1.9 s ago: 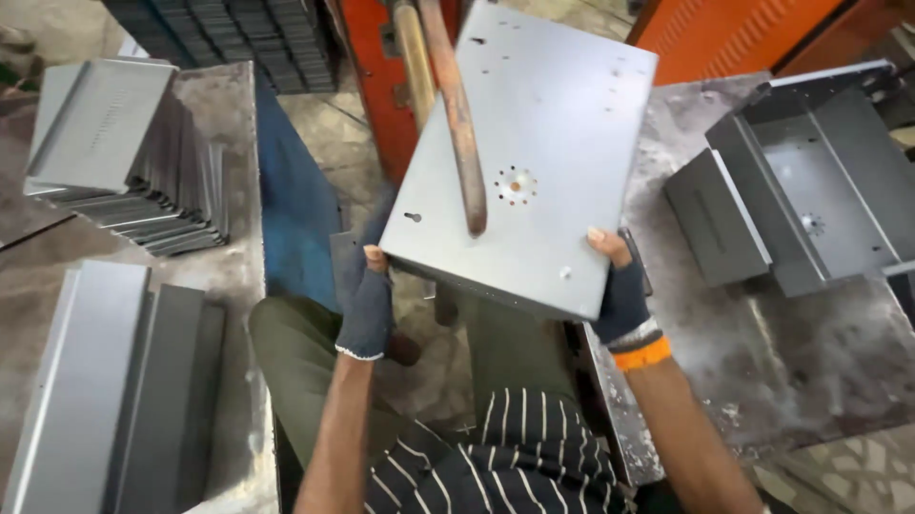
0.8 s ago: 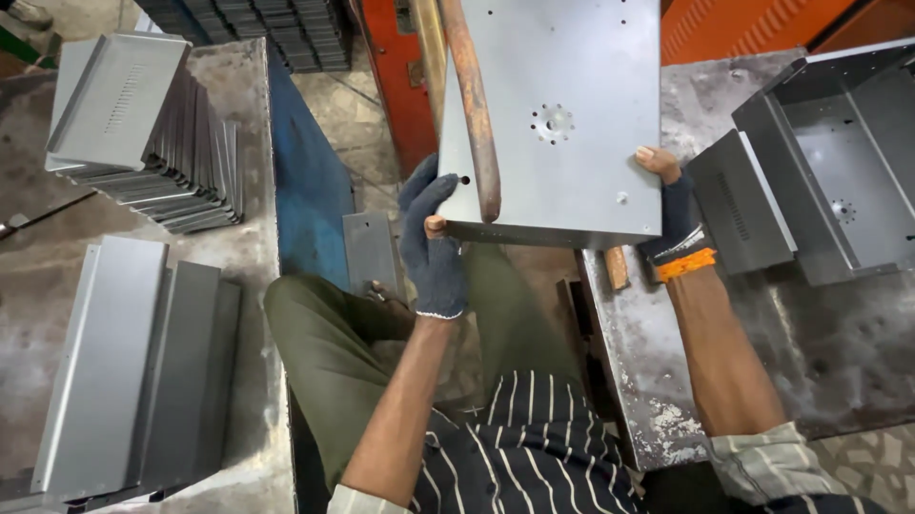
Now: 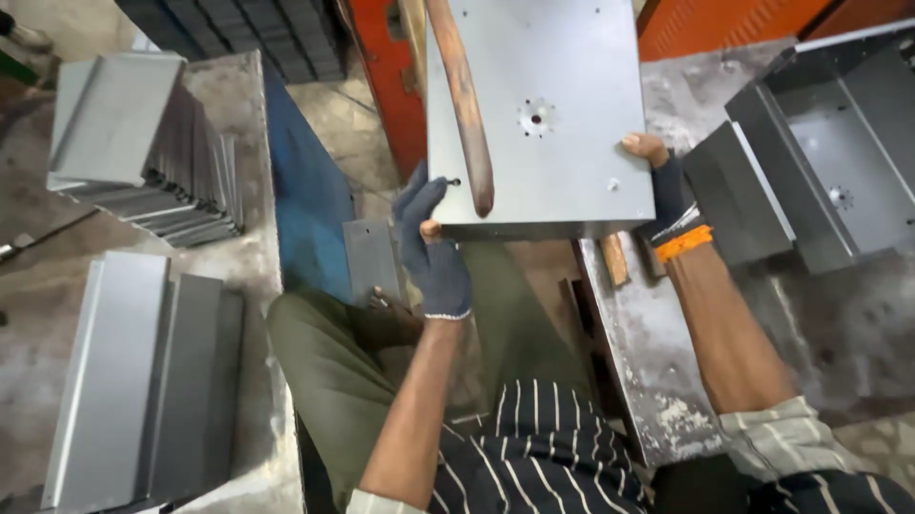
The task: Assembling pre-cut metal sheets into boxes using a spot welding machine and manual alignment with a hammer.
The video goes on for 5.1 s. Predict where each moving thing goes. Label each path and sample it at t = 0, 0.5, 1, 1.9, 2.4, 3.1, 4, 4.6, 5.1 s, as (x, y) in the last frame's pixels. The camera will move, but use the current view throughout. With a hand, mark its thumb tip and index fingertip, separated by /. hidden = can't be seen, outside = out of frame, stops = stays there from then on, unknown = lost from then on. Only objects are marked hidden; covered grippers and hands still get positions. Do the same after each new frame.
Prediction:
grey sheet-metal box with vented end: (536, 107) (534, 107) (507, 98) (514, 106) (491, 106) (433, 117) (504, 162) (485, 210) (476, 242)
wooden-handled ball-peen hammer: (612, 254) (612, 254) (612, 254) (612, 254) (612, 254) (612, 254) (612, 254) (627, 247) (629, 414)
left hand: (429, 211)/(438, 181) (430, 226)/(435, 193) (425, 217)/(426, 177) (488, 234)/(443, 197) (434, 234)/(393, 189) (365, 245)/(338, 213) (451, 224)/(418, 198) (449, 286)/(413, 257) (410, 265)/(409, 265)
right hand: (638, 136)/(629, 138) (631, 147)/(609, 142) (613, 106)/(588, 109) (625, 103)/(576, 95) (592, 122)/(572, 126) (540, 150)/(532, 151) (567, 192)/(535, 184) (591, 227)/(613, 206) (565, 333)/(564, 319)

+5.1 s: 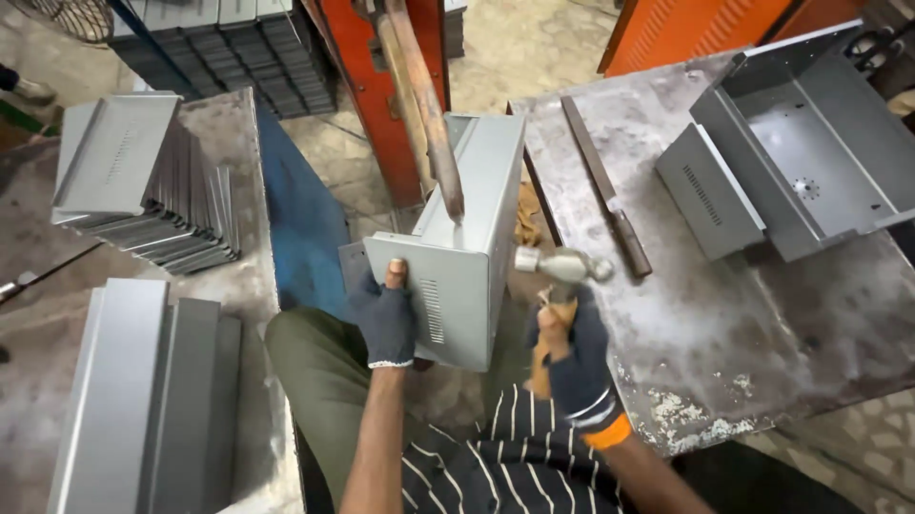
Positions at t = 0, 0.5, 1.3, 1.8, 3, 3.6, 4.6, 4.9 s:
grey sheet-metal box with vented end: (457, 236) (459, 233) (475, 184) (503, 207) (557, 161) (557, 155) (547, 131) (548, 140)
wooden-handled ball-peen hammer: (555, 314) (551, 291) (580, 218) hidden (551, 201) stops
left hand: (398, 257)/(398, 261) (401, 250)/(403, 268) (429, 235)/(366, 215) (421, 208)/(392, 173) (448, 227)/(417, 167) (452, 223)/(420, 168) (370, 163)/(422, 149) (367, 166)/(421, 153)
right hand: (542, 309)/(541, 298) (545, 286)/(552, 262) (570, 218)/(578, 200) (487, 178)/(496, 167) (484, 137)/(521, 160) (488, 137)/(522, 156) (473, 110)/(509, 122) (474, 120)/(509, 133)

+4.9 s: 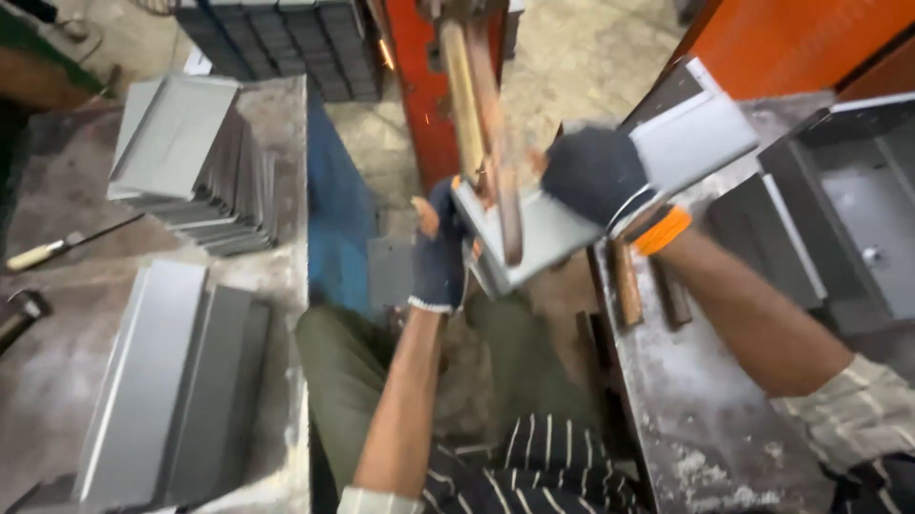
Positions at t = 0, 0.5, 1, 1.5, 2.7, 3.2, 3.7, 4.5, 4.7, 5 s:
grey sheet-metal box with vented end: (608, 186) (631, 230) (522, 341) (393, 285) (365, 214) (377, 196) (386, 190) (380, 302) (429, 364) (594, 427)
left hand: (410, 196)/(467, 183) (397, 228)/(454, 211) (394, 323)/(412, 328) (475, 255)/(455, 265) (459, 202)/(448, 203) (481, 181)/(451, 179) (478, 171)/(455, 171) (475, 253)/(451, 266) (509, 297)/(480, 321) (696, 373)/(647, 398)
right hand: (528, 154)/(563, 170) (541, 212)/(572, 228) (604, 279)/(585, 289) (544, 307)/(542, 242) (507, 277)/(523, 217) (533, 221)/(528, 195) (540, 212)/(536, 186) (541, 320)/(554, 237) (618, 331)/(573, 256) (734, 273)/(720, 328)

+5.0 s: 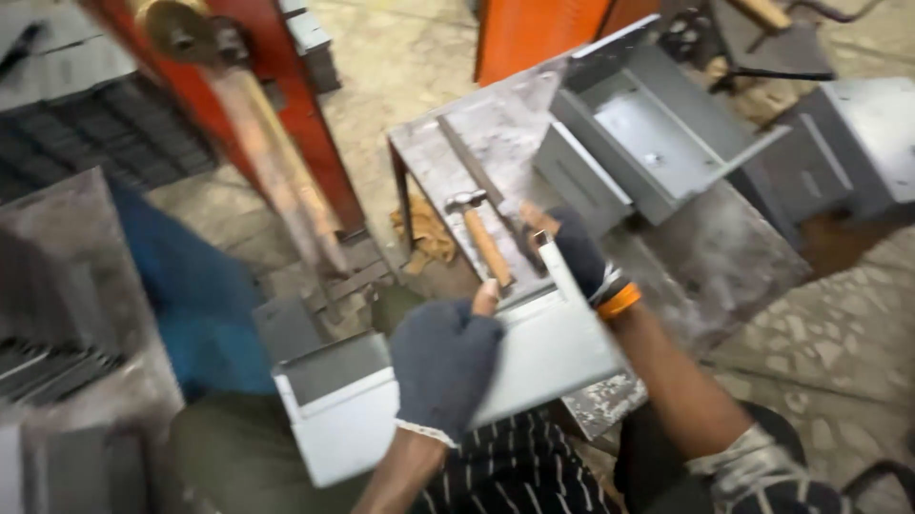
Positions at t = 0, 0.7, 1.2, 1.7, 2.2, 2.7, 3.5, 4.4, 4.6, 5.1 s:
grey sheet-metal box with vented end: (450, 371) (687, 75) (603, 118) stops
folded grey sheet-metal box body: outside outside outside outside outside outside (179, 288) (115, 324) (92, 283) (426, 88)
grey vented end panel: outside outside outside outside outside outside outside (97, 489) (108, 448) (221, 361)
left hand: (493, 287)/(479, 327) (529, 174)/(507, 141) (501, 205)/(489, 177) (183, 355)/(180, 354) outside outside (18, 288)/outside (117, 464)/(142, 420) (139, 416)/(171, 378) (243, 347)/(262, 324)
right hand: (529, 206)/(541, 254) (610, 76)/(633, 80) (537, 154)/(547, 142) (245, 373)/(236, 354) (171, 462)/(147, 438) (138, 498)/(13, 460) (225, 336)/(256, 278) (202, 397)/(242, 309) (164, 378)/(227, 268) (483, 138)/(469, 101)

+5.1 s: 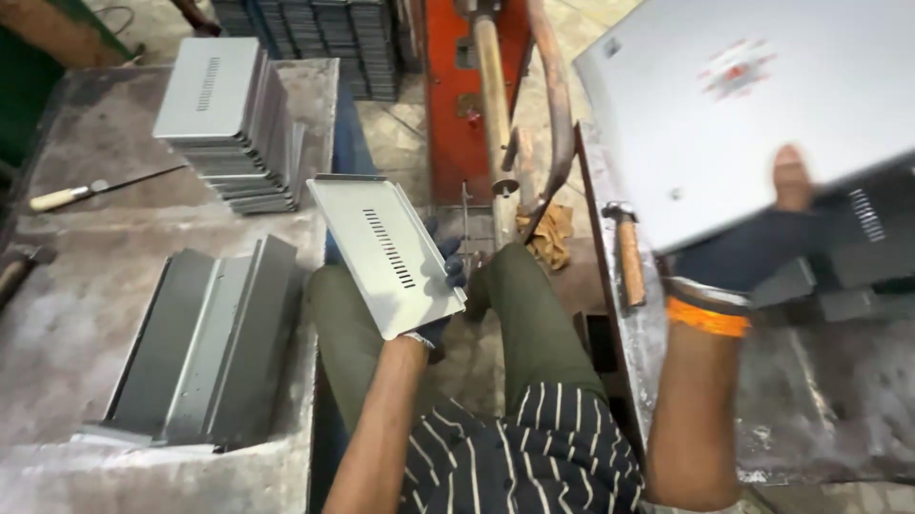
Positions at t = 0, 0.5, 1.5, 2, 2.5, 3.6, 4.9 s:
folded grey sheet-metal box body: (751, 100) (622, 158) (575, 175) (602, 146) (588, 110) (589, 141) (618, 140)
grey vented end panel: (386, 253) (422, 241) (468, 244) (495, 199) (486, 158) (508, 224) (585, 241)
left hand: (412, 251)/(434, 240) (440, 251)/(465, 238) (451, 232)/(487, 231) (548, 291)/(478, 209) (540, 242)/(476, 164) (461, 206)/(442, 172) (502, 209)/(510, 197)
right hand: (784, 167)/(775, 129) (622, 239)/(616, 208) (572, 281)/(568, 261) (593, 234)/(581, 225) (582, 183)/(570, 185) (619, 224)/(609, 212) (688, 213)/(657, 206)

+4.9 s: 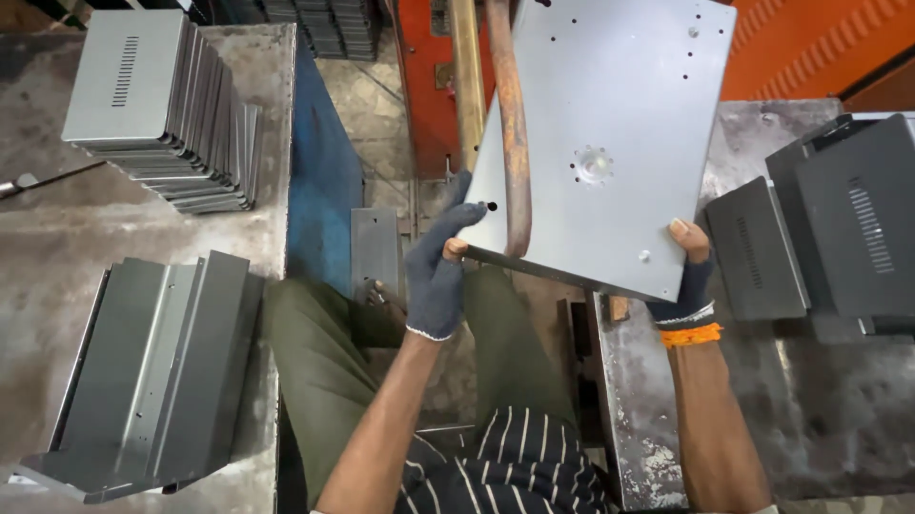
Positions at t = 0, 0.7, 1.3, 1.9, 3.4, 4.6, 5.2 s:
wooden-handled ball-peen hammer: (618, 306) (618, 306) (618, 306) (618, 306) (618, 306) (651, 295) (715, 456)
folded grey sheet-metal box body: (600, 150) (602, 130) (589, 125) (539, 131) (536, 189) (523, 220) (544, 209)
grey vented end panel: (558, 278) (592, 263) (578, 260) (509, 263) (490, 286) (481, 315) (500, 309)
left hand: (461, 235)/(473, 214) (496, 258)/(491, 201) (493, 254)/(458, 197) (422, 240)/(404, 204) (462, 278)/(445, 250) (476, 294)/(442, 257) (506, 301)/(462, 263)
right hand: (682, 225)/(646, 210) (694, 190)/(658, 179) (678, 186)/(649, 177) (636, 193)/(608, 180) (573, 249)/(560, 229) (607, 254)/(624, 247) (571, 395)/(584, 350)

